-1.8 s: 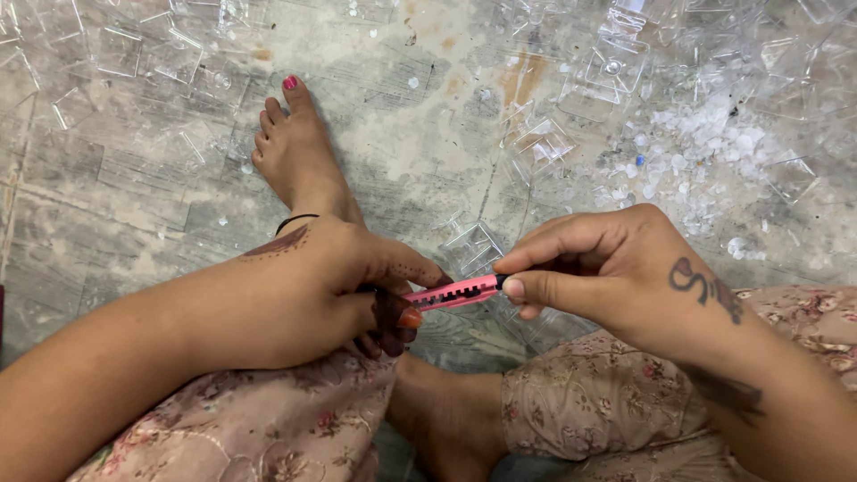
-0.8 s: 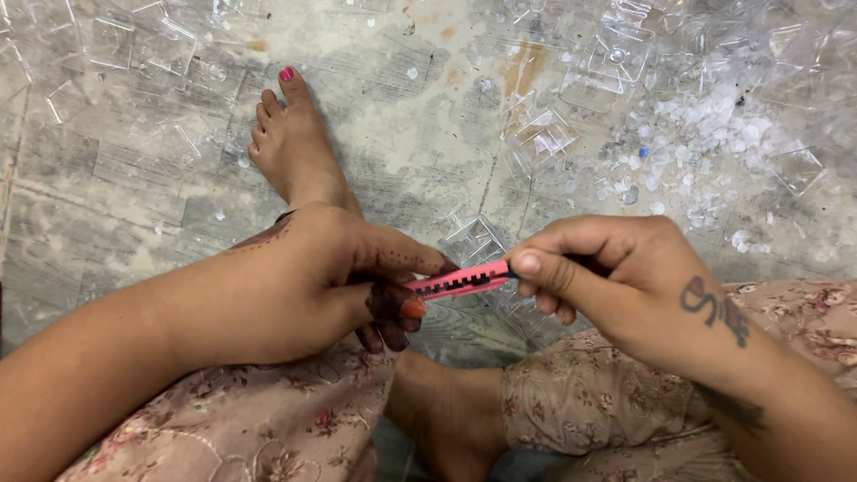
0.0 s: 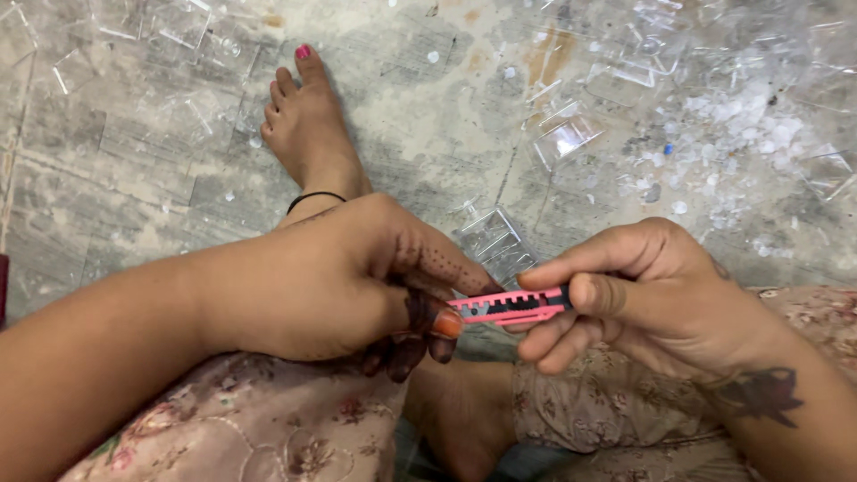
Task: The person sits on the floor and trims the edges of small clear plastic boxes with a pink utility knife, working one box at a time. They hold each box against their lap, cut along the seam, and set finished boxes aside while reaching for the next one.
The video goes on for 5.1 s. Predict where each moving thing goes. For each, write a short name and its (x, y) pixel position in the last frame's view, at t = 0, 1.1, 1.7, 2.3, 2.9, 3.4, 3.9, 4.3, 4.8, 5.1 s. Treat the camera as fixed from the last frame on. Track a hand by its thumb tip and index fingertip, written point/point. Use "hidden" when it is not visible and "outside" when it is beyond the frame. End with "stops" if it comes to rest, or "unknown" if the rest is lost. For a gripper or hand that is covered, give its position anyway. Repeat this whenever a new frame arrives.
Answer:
pink utility knife: (509, 307) (538, 129) (657, 106) (579, 271) (554, 294) (622, 178) (552, 229) (638, 108) (593, 143) (547, 203)
small clear plastic box: (562, 134) (562, 134) (562, 134) (562, 134) (562, 134) (562, 134) (562, 134) (562, 134) (491, 217) (480, 229)
stack of clear plastic boxes: (506, 261) (506, 261) (543, 318) (512, 311) (515, 321) (525, 320) (525, 319) (526, 317) (522, 305) (522, 305)
left hand: (402, 329)/(489, 322) (327, 53)/(297, 46) (487, 339)/(503, 275) (479, 356)/(471, 264) (517, 352)/(484, 284) (517, 352)/(482, 289) (503, 343)/(486, 288) (514, 342)/(489, 276) (476, 262)/(432, 189) (447, 247)/(428, 208)
right hand: (582, 289)/(533, 284) (608, 183)/(572, 163) (622, 151)/(628, 122) (595, 333)/(590, 289) (563, 329)/(571, 316) (588, 225)/(608, 228) (544, 276)/(567, 272) (549, 153)/(612, 141) (535, 229)/(579, 179) (497, 278)/(515, 207)

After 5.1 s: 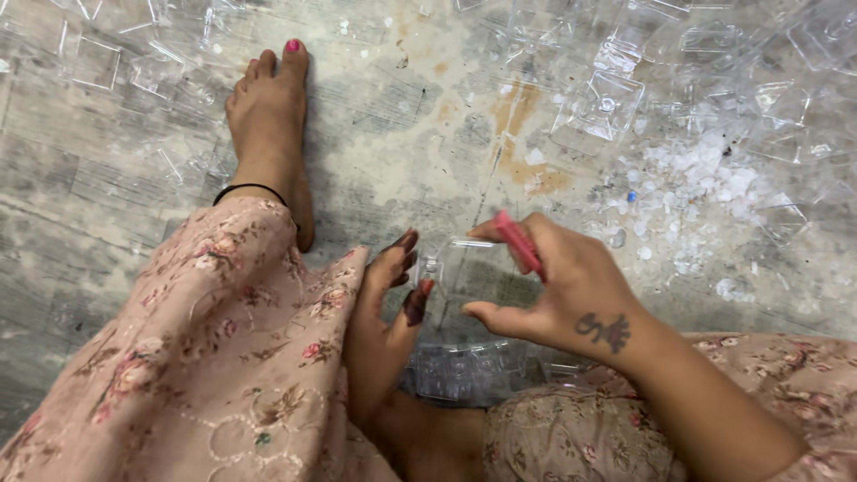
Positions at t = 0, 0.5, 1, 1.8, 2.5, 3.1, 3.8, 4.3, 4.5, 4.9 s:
pink utility knife: (520, 244) (522, 254) (539, 364) (559, 354) (590, 377) (486, 361) (473, 367) (478, 347) (481, 360) (496, 337)
small clear plastic box: (453, 272) (442, 321) (473, 426) (485, 432) (364, 373) (326, 394) (341, 356) (350, 331) (355, 332) (380, 352)
left hand: (424, 286)/(404, 247) (304, 61)/(294, 50) (294, 56)/(267, 58) (298, 48)/(268, 51) (296, 28)/(260, 37) (285, 27)/(249, 36) unknown
right hand: (471, 319)/(489, 248) (529, 289)/(509, 275) (547, 381)/(528, 348) (564, 364)/(552, 315) (556, 395)/(524, 359) (457, 445)/(495, 359) (426, 407)/(489, 362) (437, 400)/(494, 352) (438, 390)/(490, 365) (465, 423)/(502, 344)

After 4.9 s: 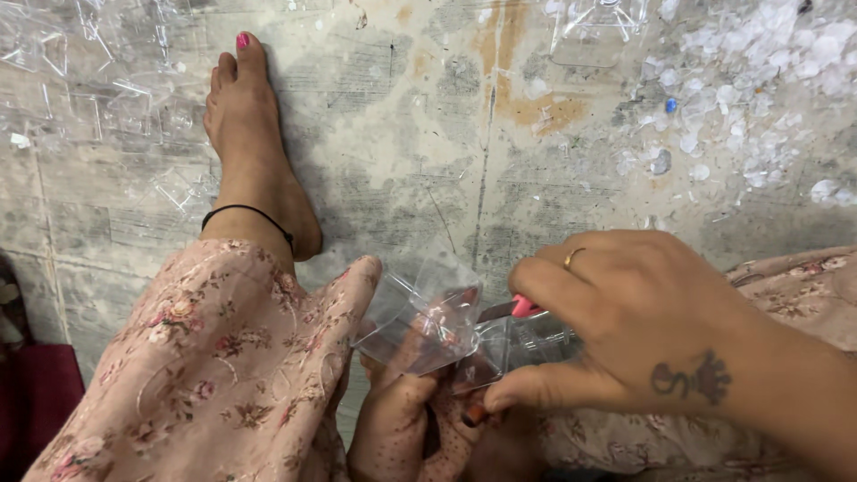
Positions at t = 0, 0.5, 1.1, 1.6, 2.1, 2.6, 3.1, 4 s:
pink utility knife: (529, 305) (543, 332) (578, 326) (568, 359) (575, 378) (563, 416) (531, 418) (549, 449)
small clear plastic box: (431, 328) (456, 336) (465, 375) (489, 405) (507, 420) (449, 401) (476, 408) (485, 409)
right hand: (506, 406)/(540, 311) (509, 429)/(549, 297) (515, 442)/(481, 273) (525, 464)/(480, 333) (561, 465)/(503, 356) (576, 421)/(509, 390) (545, 431)/(516, 408) (566, 438)/(593, 443)

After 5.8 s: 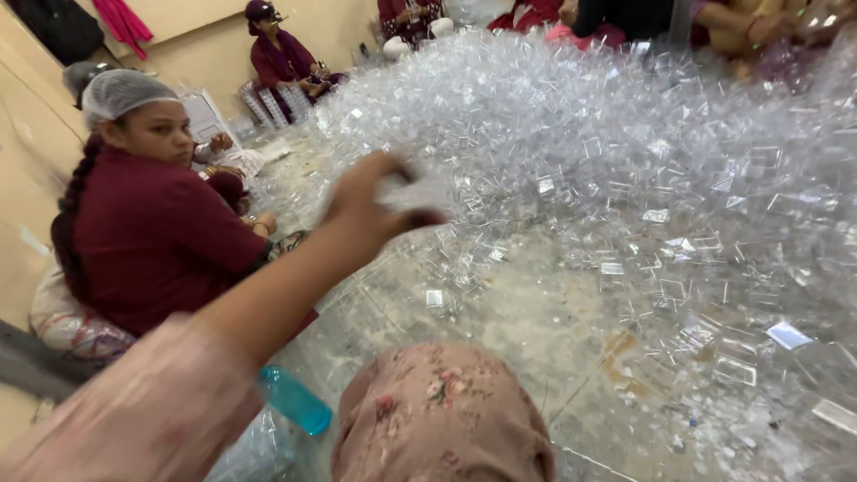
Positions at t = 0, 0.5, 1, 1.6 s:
left hand: (435, 231)/(409, 187) (599, 375)/(614, 339) (523, 328)/(513, 300) (583, 413)/(588, 404)

